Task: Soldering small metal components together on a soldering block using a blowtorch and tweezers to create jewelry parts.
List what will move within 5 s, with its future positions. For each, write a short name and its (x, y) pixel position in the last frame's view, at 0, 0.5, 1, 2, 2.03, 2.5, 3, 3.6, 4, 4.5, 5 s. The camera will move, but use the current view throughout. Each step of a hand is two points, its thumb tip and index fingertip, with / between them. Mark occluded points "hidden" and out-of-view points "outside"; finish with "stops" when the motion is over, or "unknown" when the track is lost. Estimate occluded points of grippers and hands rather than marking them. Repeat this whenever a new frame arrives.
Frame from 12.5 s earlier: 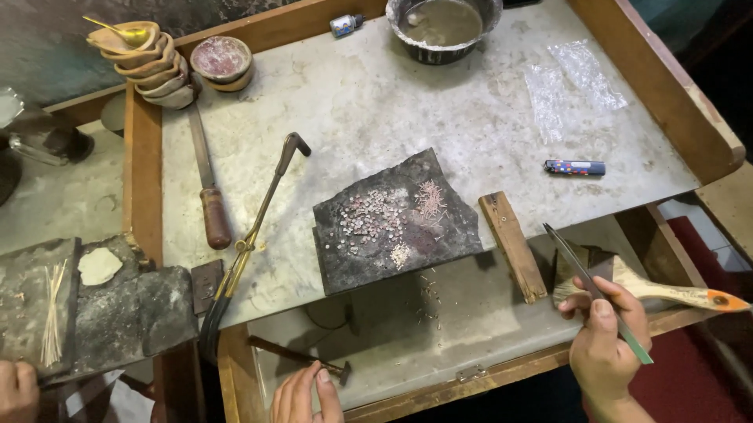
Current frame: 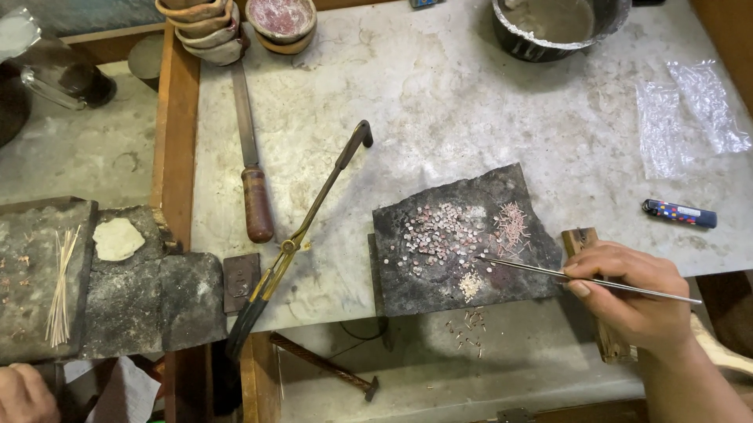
long steel tweezers: (591, 281) (609, 279) (589, 272) (503, 304) (507, 312) (653, 264) (643, 244) (590, 290) (533, 287) (529, 285) (527, 290)
right hand: (569, 284)/(570, 275) (589, 281)/(588, 271) (571, 281)/(572, 260) (490, 311)/(486, 295) (492, 320)/(488, 303) (651, 267)/(660, 255) (640, 239)/(644, 235) (579, 291)/(582, 279) (520, 293)/(520, 279) stops

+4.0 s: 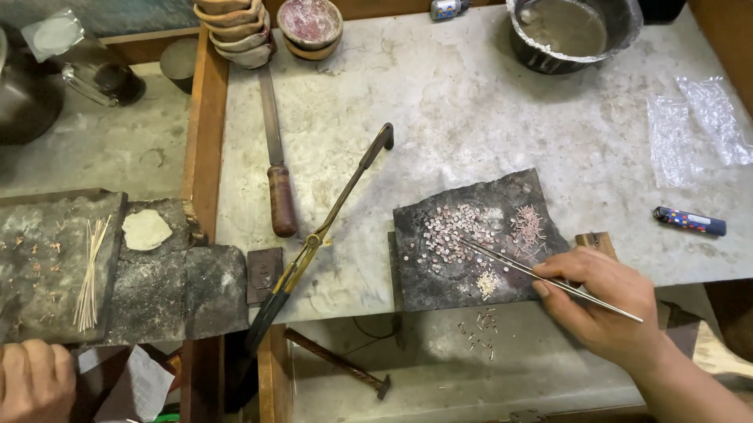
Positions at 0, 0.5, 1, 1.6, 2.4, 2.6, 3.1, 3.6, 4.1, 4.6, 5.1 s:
long steel tweezers: (551, 281) (546, 279) (543, 286) (539, 290) (631, 415) outside outside outside outside outside outside
tiny metal jewelry piece: hidden hidden hidden hidden (521, 326) (523, 363) (525, 386) (525, 403) outside stops
left hand: (42, 354)/(48, 360) (41, 354)/(47, 359) (45, 357)/(49, 359) (47, 357)/(50, 358) (42, 351)/(43, 358) (28, 343)/(26, 364) (25, 326)/(24, 348) (48, 321)/(44, 328) (44, 320)/(46, 333) (51, 325)/(44, 324) (32, 338)/(20, 352)
right hand: (537, 286)/(538, 273) (531, 283)/(533, 272) (533, 289)/(536, 276) (529, 292)/(531, 279) outside/(639, 412) outside outside outside outside outside outside

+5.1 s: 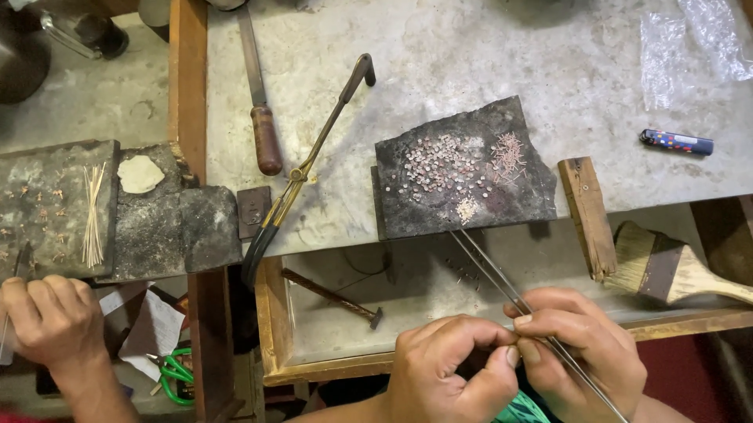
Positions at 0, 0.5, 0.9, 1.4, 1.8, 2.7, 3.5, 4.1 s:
long steel tweezers: (540, 328) (549, 324) (548, 326) (552, 332) (555, 332) (556, 331) (554, 327) (546, 328)
left hand: (51, 275)/(42, 287) (78, 293)/(70, 303) (124, 315)/(125, 322) (525, 358)/(524, 360) (525, 353)/(523, 355) (525, 351)/(530, 355) (521, 341)/(527, 350) (509, 338)/(519, 352)
right hand: (516, 343)/(516, 322) (515, 348)/(509, 328) (530, 356)/(517, 334) (536, 356)/(529, 340) (537, 359)/(535, 340) (539, 359)/(537, 344) (533, 345)/(534, 338) (525, 351)/(530, 341)

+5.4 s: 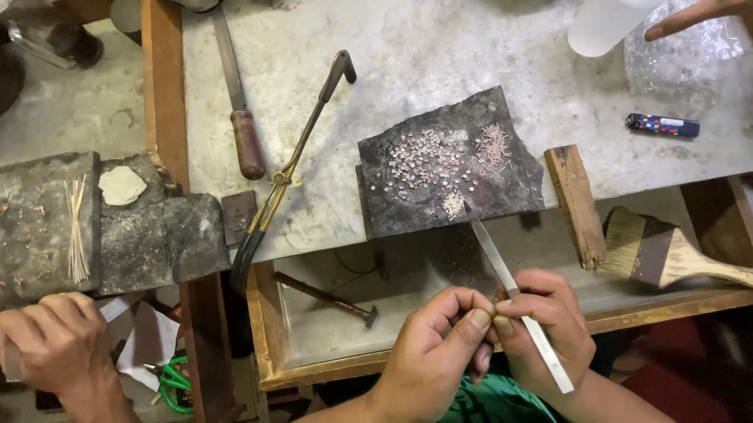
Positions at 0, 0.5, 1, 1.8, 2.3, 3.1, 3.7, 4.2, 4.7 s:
long steel tweezers: (520, 303) (575, 298) (594, 291) (595, 309) (617, 360) (580, 323) (558, 323) (572, 320) (573, 319)
tiny metal jewelry piece: hidden hidden hidden (479, 298) (487, 314) (518, 334) (514, 341) stops
left hand: (485, 311)/(493, 325) (443, 305)/(449, 303) (438, 300)/(442, 294) (469, 300)/(475, 281) (488, 325)/(489, 310) (514, 339)/(512, 329) (508, 338)/(509, 307) stops
right hand: (505, 318)/(503, 307) (594, 312)/(574, 286) (639, 296)/(593, 279) (633, 316)/(594, 299) (655, 371)/(613, 344) (531, 350)/(546, 356) (514, 344)/(531, 350) (529, 343)/(547, 358) (531, 351)/(554, 364)

